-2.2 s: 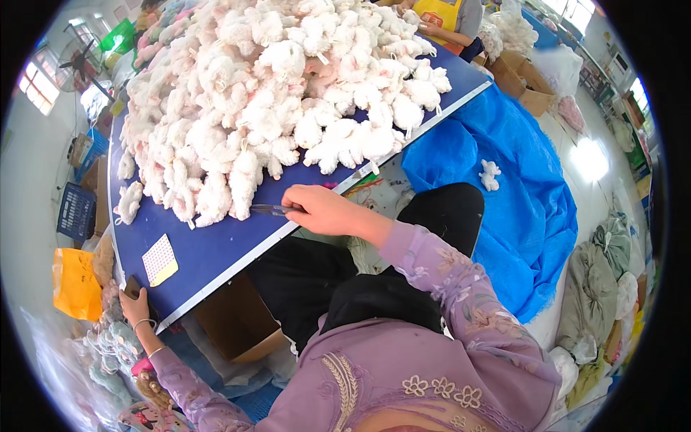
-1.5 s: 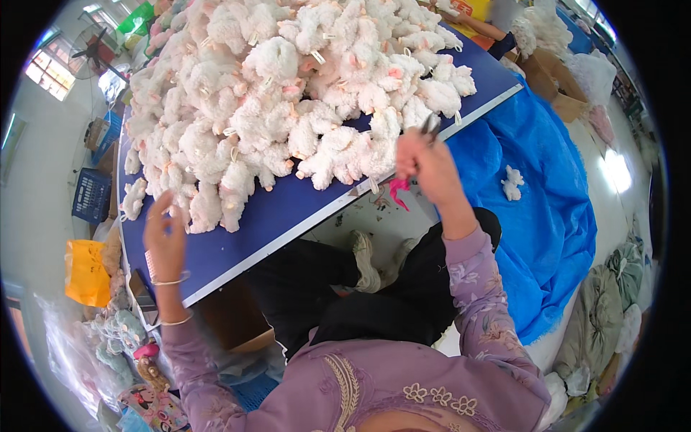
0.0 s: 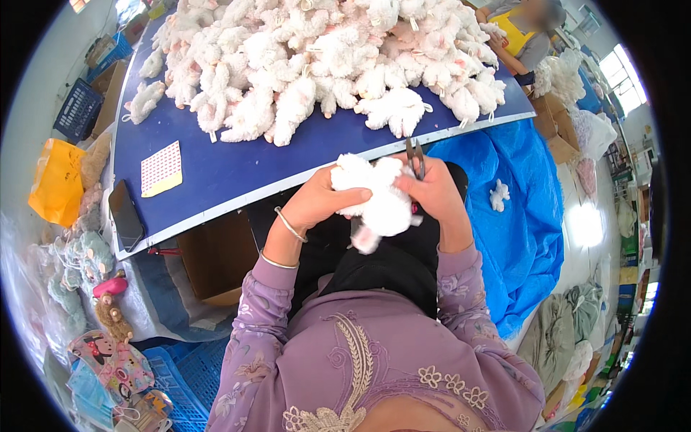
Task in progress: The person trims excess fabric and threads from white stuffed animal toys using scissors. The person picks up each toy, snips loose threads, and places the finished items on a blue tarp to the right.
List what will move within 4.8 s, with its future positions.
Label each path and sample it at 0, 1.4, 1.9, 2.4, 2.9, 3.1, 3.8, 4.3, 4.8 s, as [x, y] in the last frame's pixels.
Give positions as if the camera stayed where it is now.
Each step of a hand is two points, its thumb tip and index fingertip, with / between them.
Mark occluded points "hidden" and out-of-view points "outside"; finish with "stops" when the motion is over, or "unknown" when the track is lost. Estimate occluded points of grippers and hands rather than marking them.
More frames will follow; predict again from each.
thread snips with pink cord: [416, 162] [444, 165] [450, 169] [449, 175] [440, 171] [445, 171] [456, 163] [465, 172] [417, 154]
white plush bunny: [374, 197] [390, 174] [395, 171] [398, 182] [389, 179] [394, 176] [407, 169] [557, 174] [522, 194]
white plush bunny: [292, 108] [292, 108] [292, 108] [292, 108] [292, 108] [292, 108] [292, 108] [298, 101] [373, 141]
left hand: [368, 194]/[369, 178] [369, 200]/[373, 190] [365, 181]/[367, 169] [389, 201]/[390, 181] [359, 165]/[378, 168] [354, 161]/[377, 159] [381, 184]/[380, 179] [298, 124]/[283, 102] [361, 156]/[360, 143]
right hand: [394, 178]/[387, 167] [423, 166]/[412, 156] [430, 167]/[421, 160] [429, 171]/[419, 177] [418, 171]/[416, 174] [425, 168]/[423, 173] [441, 157]/[433, 164] [457, 166]/[440, 166] [391, 159]/[392, 146]

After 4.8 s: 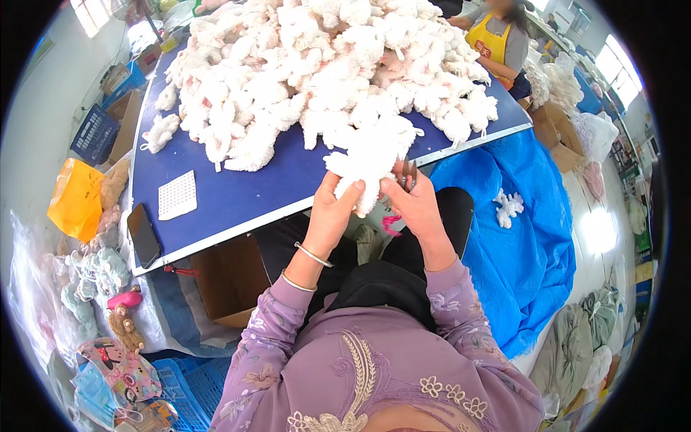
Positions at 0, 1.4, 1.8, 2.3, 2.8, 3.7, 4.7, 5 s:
thread snips with pink cord: [408, 176] [428, 171] [427, 181] [431, 168] [435, 154] [433, 173] [383, 160] [378, 145]
white plush bunny: [365, 167] [398, 206] [388, 207] [560, 177] [525, 194] stops
white plush bunny: [393, 132] [393, 132] [393, 132] [393, 132] [393, 172] [386, 188] [550, 231] [537, 232]
left hand: [355, 181]/[355, 169] [383, 183]/[387, 187] [354, 170]/[365, 181] [346, 172]/[354, 182] [387, 181]/[383, 154] [343, 174]/[366, 176] [298, 162]/[314, 158] [268, 147]/[255, 129]
right hand: [383, 183]/[385, 171] [409, 170]/[404, 181] [415, 179]/[409, 190] [410, 148]/[420, 126] [414, 167]/[411, 168] [420, 176]/[410, 180] [379, 167]/[382, 157] [383, 149]/[389, 133]

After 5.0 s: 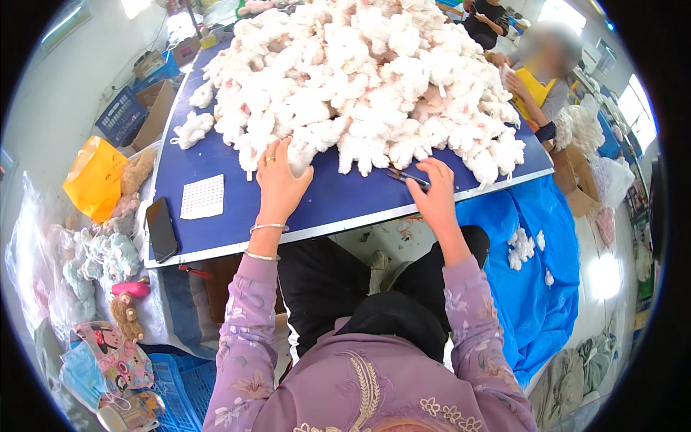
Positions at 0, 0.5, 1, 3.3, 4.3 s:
white plush bunny: [294, 153] [367, 200] [407, 218] [566, 231] [549, 274]
white plush bunny: hidden [318, 144] [318, 144] [330, 146] [401, 201]
left hand: [302, 165]/[291, 145] [351, 200]/[361, 191] [383, 223]/[386, 216] [335, 157]/[323, 142] [369, 206]/[374, 199]
right hand: [412, 182]/[421, 168] [414, 207]/[406, 190] [446, 206]/[439, 200] [554, 245]/[550, 235] [427, 190]/[422, 181]

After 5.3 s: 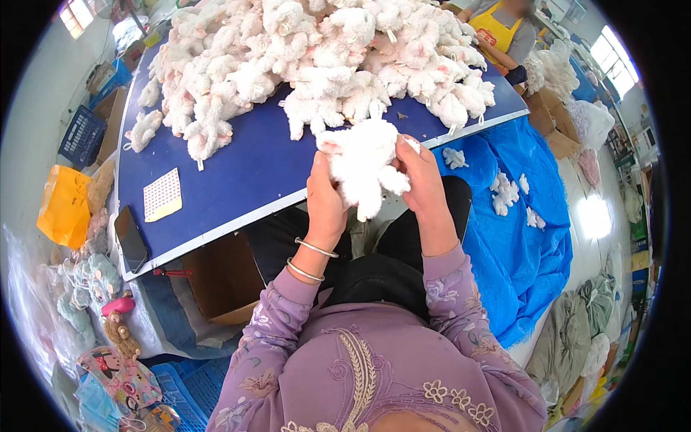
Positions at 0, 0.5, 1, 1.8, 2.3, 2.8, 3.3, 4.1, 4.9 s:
white plush bunny: [364, 162] [367, 157] [425, 156] [524, 229] stops
white plush bunny: [206, 135] [206, 135] [206, 135] [345, 163] [377, 168] [352, 167] [380, 174] [384, 190] [579, 189]
left hand: [319, 152]/[350, 146] [352, 147]/[361, 168] [326, 143]/[336, 155] [326, 164]/[333, 157] [353, 151]/[355, 147] [320, 157]/[325, 153] [360, 178]/[362, 164] [356, 160]/[371, 168] [328, 95]/[306, 70]
right hand: [400, 142]/[386, 143] [395, 138]/[390, 141] [450, 144]/[446, 140] [358, 174]/[356, 153] [426, 139]/[421, 125] [457, 137]/[449, 134] [394, 164]/[395, 155] [412, 157]/[402, 162] [515, 186]/[496, 168]

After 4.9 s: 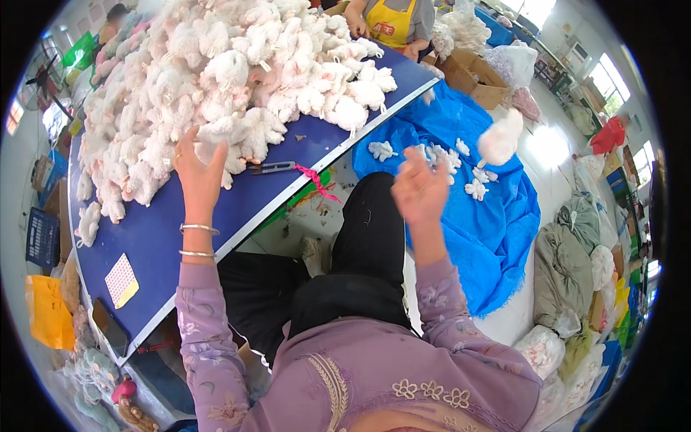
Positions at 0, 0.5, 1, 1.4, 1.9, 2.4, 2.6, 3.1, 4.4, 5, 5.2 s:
white plush bunny: [216, 154] [155, 182] [241, 199] [260, 233] [254, 239] [310, 220] [311, 217] [308, 150] [492, 116] [459, 190] [459, 190]
white plush bunny: hidden [214, 148] [214, 148] [214, 148] [214, 148] [214, 148] [214, 148] [214, 148] [214, 148] [220, 178] [293, 201]
left hand: [222, 146]/[197, 130] [146, 179]/[151, 178] [251, 214]/[236, 209] [246, 212]/[243, 194] [256, 217]/[248, 206] [261, 194]/[260, 183] [257, 191]/[259, 186] [283, 199]/[277, 179] [235, 162]/[223, 159] [212, 180]/[216, 172] [292, 201]/[291, 189]
right hand: [436, 160]/[408, 151] [312, 213]/[309, 219] [250, 206]/[253, 191] [265, 212]/[277, 208] [271, 208]/[273, 204] [320, 172]/[311, 185] [320, 169]/[311, 182] [320, 194]/[314, 178] [457, 134]/[429, 120] [316, 189]/[305, 188] [303, 182]/[301, 175]

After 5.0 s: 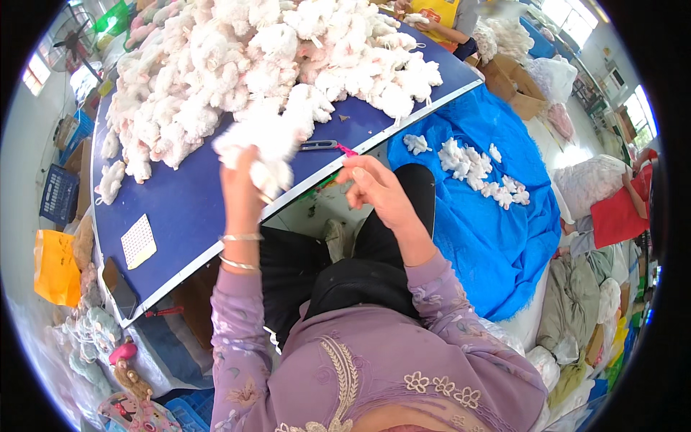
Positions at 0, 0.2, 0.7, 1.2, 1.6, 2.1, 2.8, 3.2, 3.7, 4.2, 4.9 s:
white plush bunny: [259, 148] [333, 179] [358, 185] [366, 196] [352, 184] [335, 160] [320, 159] [292, 166] [456, 135] hidden hidden
white plush bunny: [308, 108] [308, 108] [308, 108] [308, 108] [308, 108] [308, 108] [308, 108] [308, 108] [308, 108] [277, 92] [327, 184]
left hand: [251, 148]/[255, 141] [332, 180]/[331, 167] [332, 165]/[342, 168] [326, 159]/[340, 180] [309, 154]/[326, 171] [337, 169]/[347, 172] [325, 166]/[339, 170] [301, 169]/[312, 168] [346, 179]/[342, 164] [283, 107]/[277, 94] [319, 181]/[325, 169]
right hand: [357, 171]/[345, 168] [346, 161]/[343, 154] [366, 159]/[370, 160] [402, 147]/[396, 162] [379, 165]/[366, 170] [368, 161]/[362, 162] [359, 191]/[364, 177] [355, 209]/[365, 210] [443, 149]/[431, 135] [368, 213]/[362, 210] [335, 177]/[342, 158]

